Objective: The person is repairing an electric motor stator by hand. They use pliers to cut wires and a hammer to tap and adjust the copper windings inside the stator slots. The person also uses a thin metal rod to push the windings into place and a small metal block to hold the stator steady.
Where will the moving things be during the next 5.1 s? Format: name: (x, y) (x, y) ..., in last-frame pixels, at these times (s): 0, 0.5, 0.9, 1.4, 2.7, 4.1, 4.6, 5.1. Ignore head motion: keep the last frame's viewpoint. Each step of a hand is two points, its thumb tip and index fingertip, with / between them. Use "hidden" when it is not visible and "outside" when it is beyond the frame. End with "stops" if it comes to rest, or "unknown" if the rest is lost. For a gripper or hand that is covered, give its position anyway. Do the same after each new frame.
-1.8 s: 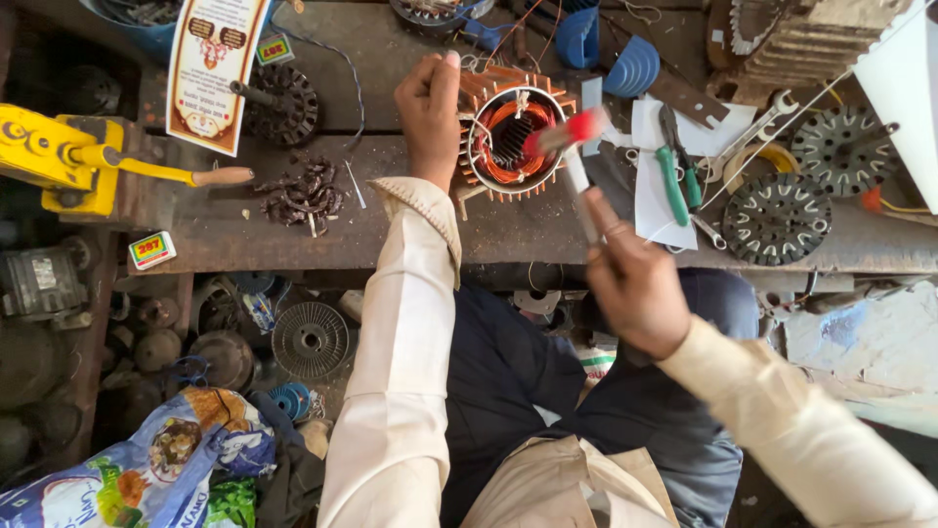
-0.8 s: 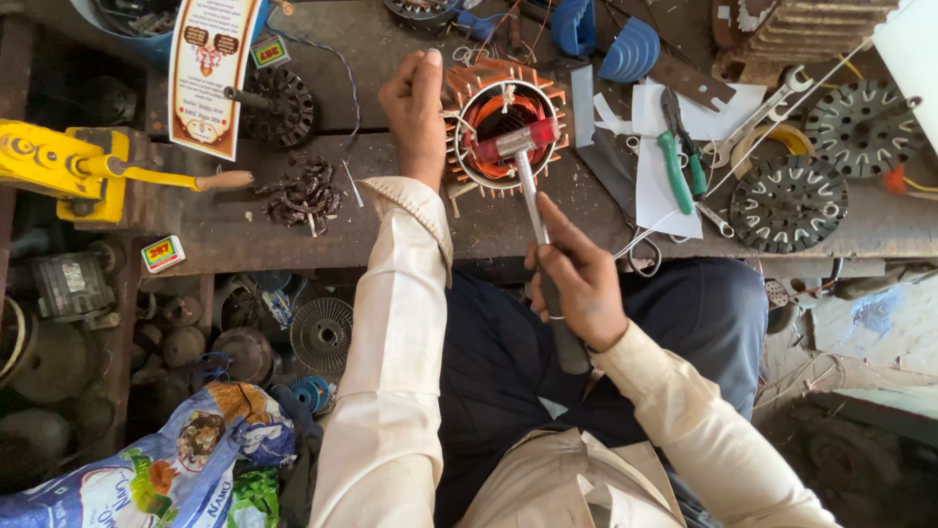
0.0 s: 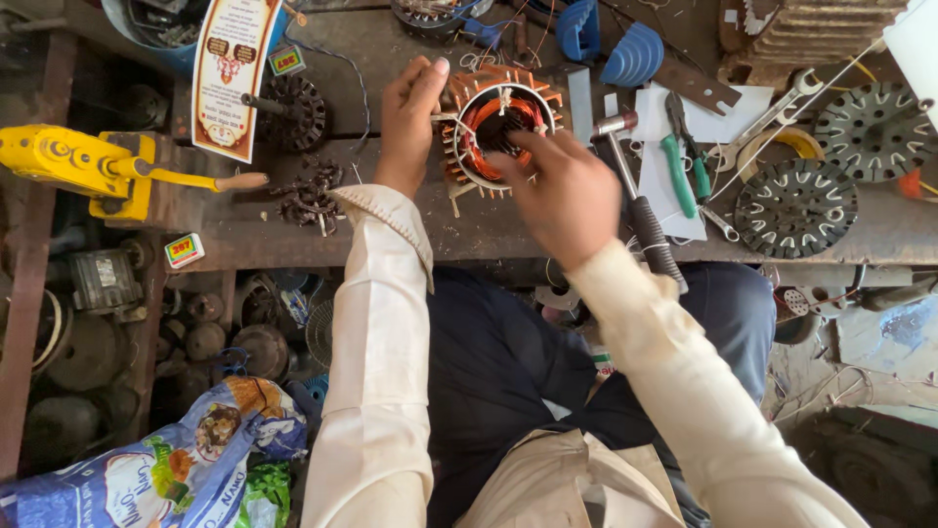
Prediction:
orange finned motor stator with copper windings: (503, 129) (500, 128) (501, 124) (500, 127) (498, 115) (497, 181) (520, 174) (540, 161)
short piece of white string: hidden (487, 358) (497, 388) stops
left hand: (440, 65)/(434, 99) (436, 64)/(442, 87) (441, 74)/(454, 75) (445, 81)/(457, 84) (447, 65)/(459, 69) (510, 64)/(468, 83) (615, 174)/(567, 171) (527, 38)/(534, 86)
right hand: (497, 162)/(521, 144) (516, 346)/(511, 331) (461, 183)/(474, 143) (474, 176)/(483, 159) (493, 172)/(500, 157) (570, 301)/(557, 292) (567, 305)/(553, 294) (562, 294)/(560, 280)

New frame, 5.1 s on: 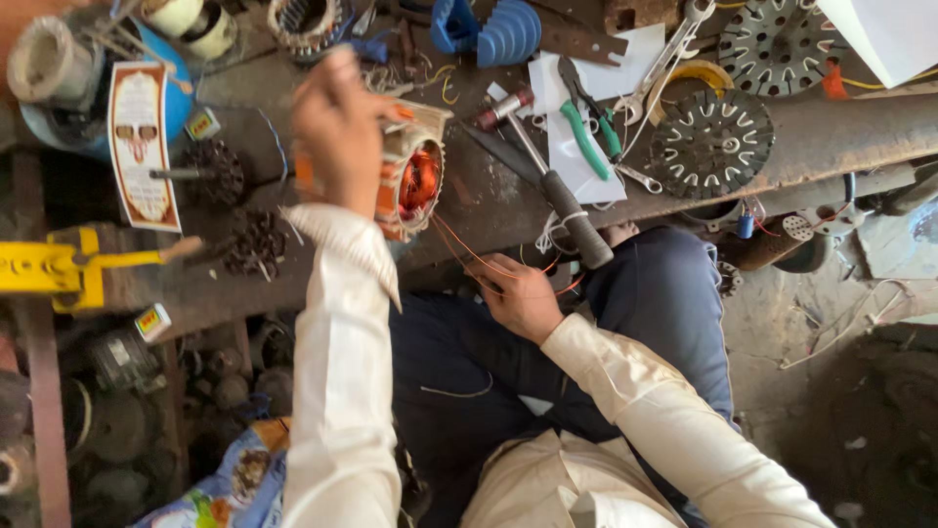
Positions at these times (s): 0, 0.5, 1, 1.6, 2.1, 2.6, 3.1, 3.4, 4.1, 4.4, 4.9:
orange finned motor stator with copper windings: (384, 169) (327, 192) (335, 214) (391, 180) (389, 206) (389, 206) (389, 206) (389, 206) (410, 164) (402, 174) (387, 157)
left hand: (337, 61)/(373, 99) (202, 254)/(258, 252) (232, 270)/(209, 226) (339, 241)/(327, 230) (473, 307)/(481, 300) (501, 362)/(510, 351) (436, 379)/(446, 370) (406, 282)/(396, 265) (421, 238)/(427, 224) (429, 238)/(422, 222) (405, 207)/(323, 195)
right hand: (479, 281)/(475, 269) (388, 215)/(401, 140) (395, 243)/(387, 173) (427, 221)/(390, 182) (488, 316)/(480, 288) (489, 293)/(482, 286) (558, 272)/(545, 269) (557, 289)/(553, 278) (458, 236)/(458, 215) (452, 241)/(450, 235) (430, 242)/(422, 230)

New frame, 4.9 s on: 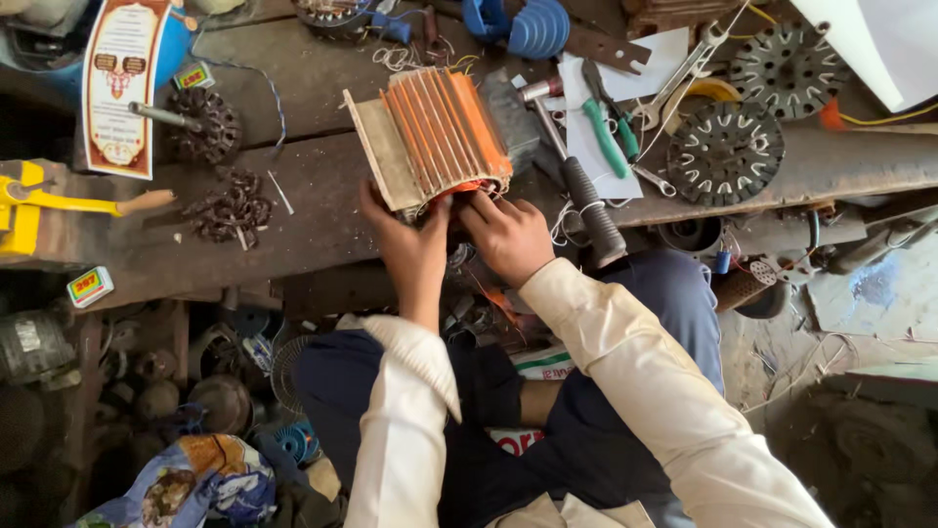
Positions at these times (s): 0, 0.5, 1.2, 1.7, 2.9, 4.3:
orange finned motor stator with copper windings: (437, 135) (437, 148) (440, 155) (439, 147) (457, 129) (430, 103)
left hand: (445, 193)/(362, 174) (442, 211)/(418, 207) (455, 224)/(398, 197) (456, 230)/(387, 193) (386, 136)/(383, 142) (355, 46)/(357, 69)
right hand: (469, 230)/(462, 216) (466, 227)/(456, 212) (518, 221)/(528, 193) (537, 226)/(532, 218) (671, 211)/(660, 211) (648, 191)/(643, 185)

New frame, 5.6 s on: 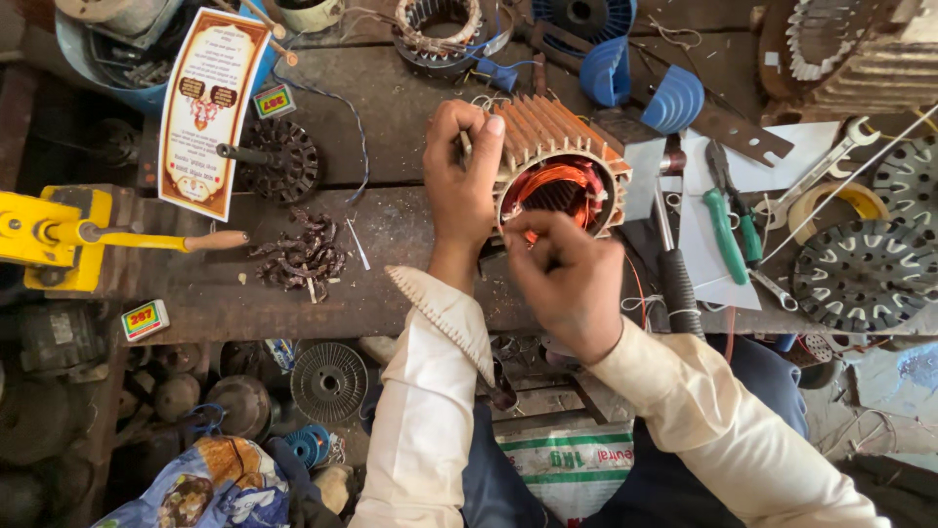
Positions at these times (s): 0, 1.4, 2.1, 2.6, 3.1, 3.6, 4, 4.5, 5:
orange finned motor stator with copper windings: (557, 169) (558, 203) (566, 234) (521, 290) (495, 230) (496, 234) (506, 217) (492, 224) (483, 215)
left hand: (494, 123)/(481, 142) (503, 146)/(478, 167) (448, 285)/(455, 245) (505, 357)/(432, 280) (485, 244)/(417, 191) (470, 238)/(417, 182) (479, 229)/(429, 169) (482, 232)/(426, 179) (479, 217)/(413, 169)
right hand: (513, 241)/(514, 230) (668, 209)/(687, 174) (650, 188)/(647, 161) (529, 276)/(518, 254) (592, 235)/(588, 192) (512, 232)/(552, 186) (548, 205)/(576, 185) (524, 208)/(546, 176) (508, 236)/(580, 168)

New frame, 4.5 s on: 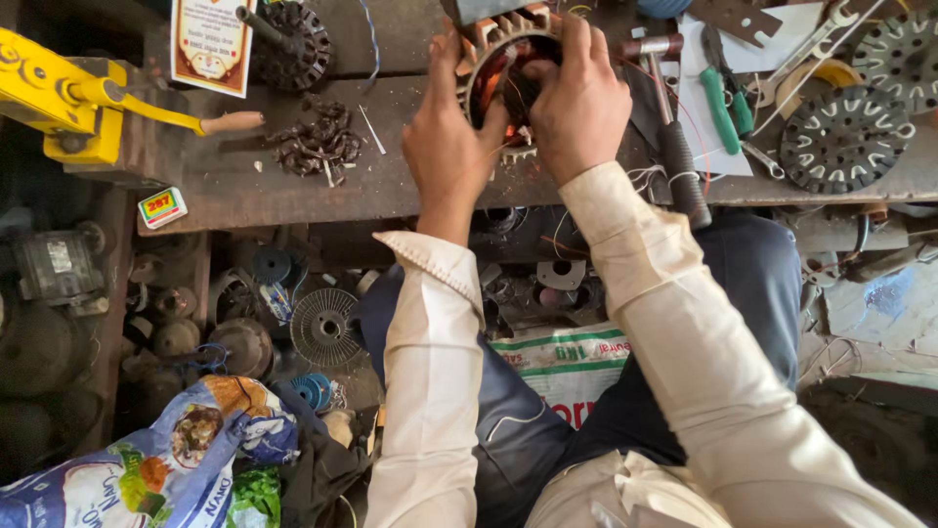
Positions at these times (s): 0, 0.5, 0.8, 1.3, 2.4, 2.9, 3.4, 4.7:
left hand: (500, 99)/(450, 35) (501, 72)/(438, 22) (531, 75)/outside (535, 64)/outside (548, 73)/(517, 39) (531, 70)/(505, 41) (535, 75)/(511, 45) (537, 91)/(514, 45)
right hand: (543, 59)/(565, 15) (529, 87)/(593, 15) (527, 107)/(568, 69) (528, 114)/(567, 61) (539, 126)/(568, 97) (541, 139)/(572, 93) (533, 141)/(573, 40) (525, 130)/(579, 71)

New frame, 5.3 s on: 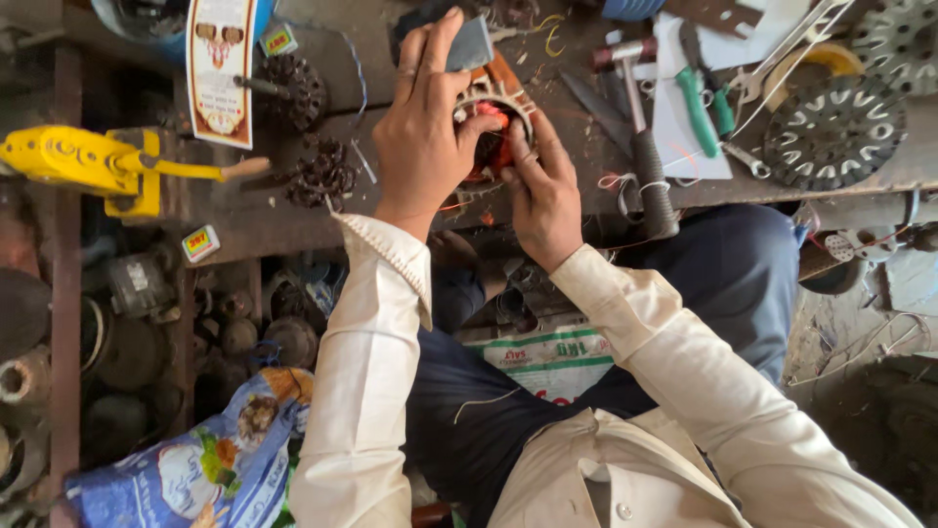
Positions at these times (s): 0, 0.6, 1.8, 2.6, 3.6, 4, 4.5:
orange finned motor stator with copper windings: (476, 114) (491, 136) stops
left hand: (499, 109)/(461, 85) (521, 187)/(520, 182) (560, 300)/(553, 277) (528, 218)/(524, 214) (531, 315)/(529, 303) (499, 246)/(490, 235) (548, 219)/(532, 206)
right hand: (511, 173)/(513, 121) (556, 205)/(562, 152) (544, 252)/(554, 217) (540, 241)/(537, 219) (543, 207)/(522, 212) (570, 219)/(551, 226) (594, 250)/(569, 243)

